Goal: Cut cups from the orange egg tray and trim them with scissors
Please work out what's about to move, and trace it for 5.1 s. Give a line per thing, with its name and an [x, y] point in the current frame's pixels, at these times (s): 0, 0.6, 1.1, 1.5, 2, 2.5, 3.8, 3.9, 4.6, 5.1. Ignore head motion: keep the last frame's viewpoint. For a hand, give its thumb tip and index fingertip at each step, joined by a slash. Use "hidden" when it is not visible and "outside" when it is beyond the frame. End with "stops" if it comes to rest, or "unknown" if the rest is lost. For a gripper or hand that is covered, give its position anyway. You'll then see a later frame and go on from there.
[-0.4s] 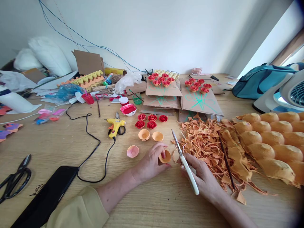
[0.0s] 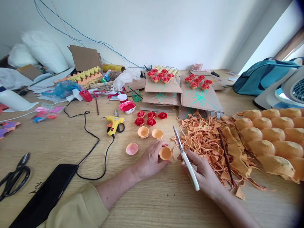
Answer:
white-handled scissors: [185, 158] [186, 157] [183, 162] [180, 167] [180, 168] [180, 167] [180, 165] [180, 165] stops
orange egg tray cup: [165, 153] [166, 151] [163, 148] [161, 147] [162, 148] [161, 147] [163, 145] stops
left hand: [171, 163]/[171, 147] [169, 158]/[168, 157] [156, 143]/[158, 141] [156, 141]/[158, 139] [157, 142]/[159, 140] [156, 141]/[158, 140] [162, 147]/[169, 135] [163, 148]/[170, 135] [164, 148]/[169, 133] [166, 149]/[170, 136]
right hand: [180, 161]/[182, 167] [181, 161]/[181, 165] [179, 169]/[180, 170] [176, 173]/[178, 174] [175, 175]/[182, 176] [176, 174]/[185, 176] [177, 170]/[188, 175] [178, 170]/[188, 174] [179, 170]/[188, 174] [182, 169]/[187, 171]

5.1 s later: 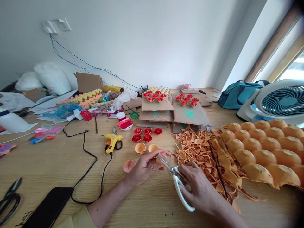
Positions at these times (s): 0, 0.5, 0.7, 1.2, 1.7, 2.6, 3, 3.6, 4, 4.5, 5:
white-handled scissors: [176, 177] [177, 178] [177, 178] [176, 176] [177, 178] [175, 176] [176, 177] [176, 175] [177, 177] [177, 177] [182, 171]
left hand: [162, 164]/[165, 151] [162, 165]/[165, 150] [161, 164]/[164, 149] [163, 165]/[164, 151] [161, 163]/[162, 150] [163, 166]/[160, 154] [163, 165]/[159, 153] [162, 163]/[159, 153] [161, 162]/[157, 152] [160, 162]/[154, 151] [159, 163]/[160, 152]
right hand: [178, 184]/[182, 185] [176, 184]/[183, 187] [175, 184]/[185, 188] [176, 183]/[183, 185] [175, 184]/[184, 188] [176, 183]/[181, 185] [176, 182]/[184, 187] [177, 181]/[183, 184] [176, 182]/[185, 188] [177, 182]/[183, 186] [179, 173]/[188, 182]

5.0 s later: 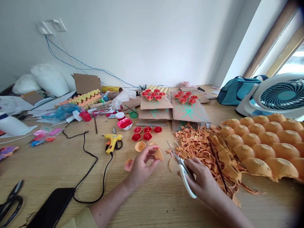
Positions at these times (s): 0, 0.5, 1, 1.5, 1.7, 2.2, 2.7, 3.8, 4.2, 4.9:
white-handled scissors: [182, 168] [189, 160] [188, 162] [188, 164] [187, 165] [180, 174] [176, 188] [195, 160] [185, 165] [183, 155]
orange egg tray cup: [159, 154] [163, 158] [162, 158] [130, 147] [124, 155] [126, 158] stops
orange egg tray cup: [153, 144] [153, 144] [153, 144] [153, 144] [153, 144] [153, 144] [153, 144] [153, 144] [156, 150] [171, 168]
thin orange trimming: hidden [156, 168] [156, 168] [156, 168] [156, 168] [156, 168] hidden [170, 165] hidden hidden
left hand: [159, 161]/[160, 150] [159, 156]/[166, 151] [160, 161]/[164, 152] [133, 151]/[133, 140] [126, 159]/[127, 150] [125, 160]/[127, 154] [128, 175]/[132, 174] [168, 166]/[172, 165] [154, 155]/[156, 158] [170, 163]/[168, 166]
right hand: [179, 170]/[188, 178] [183, 163]/[189, 172] [185, 163]/[184, 172] [182, 167]/[182, 173] [181, 169]/[181, 176] [176, 178]/[184, 186] [177, 188]/[186, 194] [194, 157]/[185, 164] [183, 167]/[175, 168] [175, 169]/[175, 159]

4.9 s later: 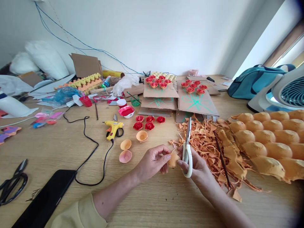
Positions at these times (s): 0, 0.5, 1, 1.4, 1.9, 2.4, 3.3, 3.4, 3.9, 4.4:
white-handled scissors: [188, 148] [186, 150] [185, 150] [186, 150] [183, 153] [188, 149] [188, 152] [187, 153] [185, 151] [185, 151]
orange egg tray cup: [173, 160] [173, 162] [173, 163] [173, 164] [172, 165] [174, 163] [173, 167] [172, 168] [169, 159] [168, 158]
left hand: [172, 154]/[170, 158] [165, 156]/[169, 160] [168, 158]/[170, 161] [168, 156]/[167, 159] [167, 158]/[168, 161] [169, 157]/[168, 161] [172, 158]/[167, 163] [171, 158]/[167, 163] [165, 154]/[164, 156] [163, 154]/[167, 157]
right hand: [178, 161]/[178, 151] [177, 163]/[178, 154] [175, 163]/[177, 156] [177, 162]/[177, 156] [174, 165]/[176, 159] [179, 161]/[178, 154] [180, 168]/[176, 157] [179, 168]/[177, 157] [177, 165]/[175, 156] [177, 165]/[176, 154]

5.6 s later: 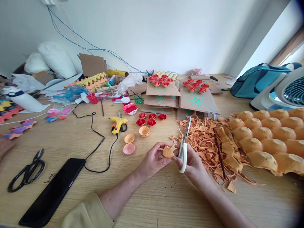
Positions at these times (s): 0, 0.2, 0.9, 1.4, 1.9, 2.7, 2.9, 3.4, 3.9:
white-handled scissors: [185, 146] [183, 145] [176, 157] [177, 154] [178, 149] [181, 149] [182, 149] [182, 147] [179, 149]
orange egg tray cup: [168, 152] [165, 149] [157, 141] [162, 146] [163, 146] [173, 165] stops
left hand: [172, 157]/[170, 148] [170, 154]/[168, 142] [161, 146]/[157, 135] [165, 152]/[161, 140] [166, 153]/[162, 142] [169, 157]/[171, 158] stops
right hand: [172, 159]/[175, 150] [173, 158]/[175, 153] [173, 162]/[176, 165] [175, 160]/[179, 164] [172, 159]/[175, 157] [174, 165]/[174, 156] [174, 166]/[176, 159] [175, 163]/[177, 156] [173, 163]/[175, 158]

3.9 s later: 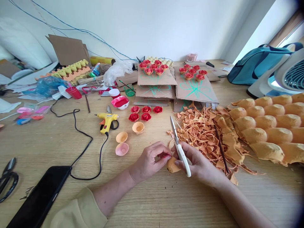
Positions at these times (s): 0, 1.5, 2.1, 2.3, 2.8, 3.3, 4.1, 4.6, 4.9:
white-handled scissors: [180, 147] [177, 147] [177, 147] [180, 145] [189, 139] [185, 142] [185, 142] [182, 146] [183, 145]
orange egg tray cup: [173, 165] [172, 164] [170, 163] [169, 163] [172, 155] [171, 159] [172, 159] [173, 162] [171, 161]
left hand: [170, 156]/[171, 158] [165, 153]/[166, 157] [166, 154]/[164, 159] [168, 156]/[166, 159] [166, 151]/[166, 150] [163, 153]/[166, 154] [163, 151]/[168, 153] [165, 155]/[167, 159] [163, 152]/[165, 155]
right hand: [173, 165]/[175, 157] [171, 167]/[174, 155] [170, 166]/[174, 155] [172, 164]/[174, 154] [179, 151]/[178, 144] [176, 157]/[175, 149] [176, 159]/[177, 151] [173, 163]/[176, 155] [174, 164]/[177, 155]

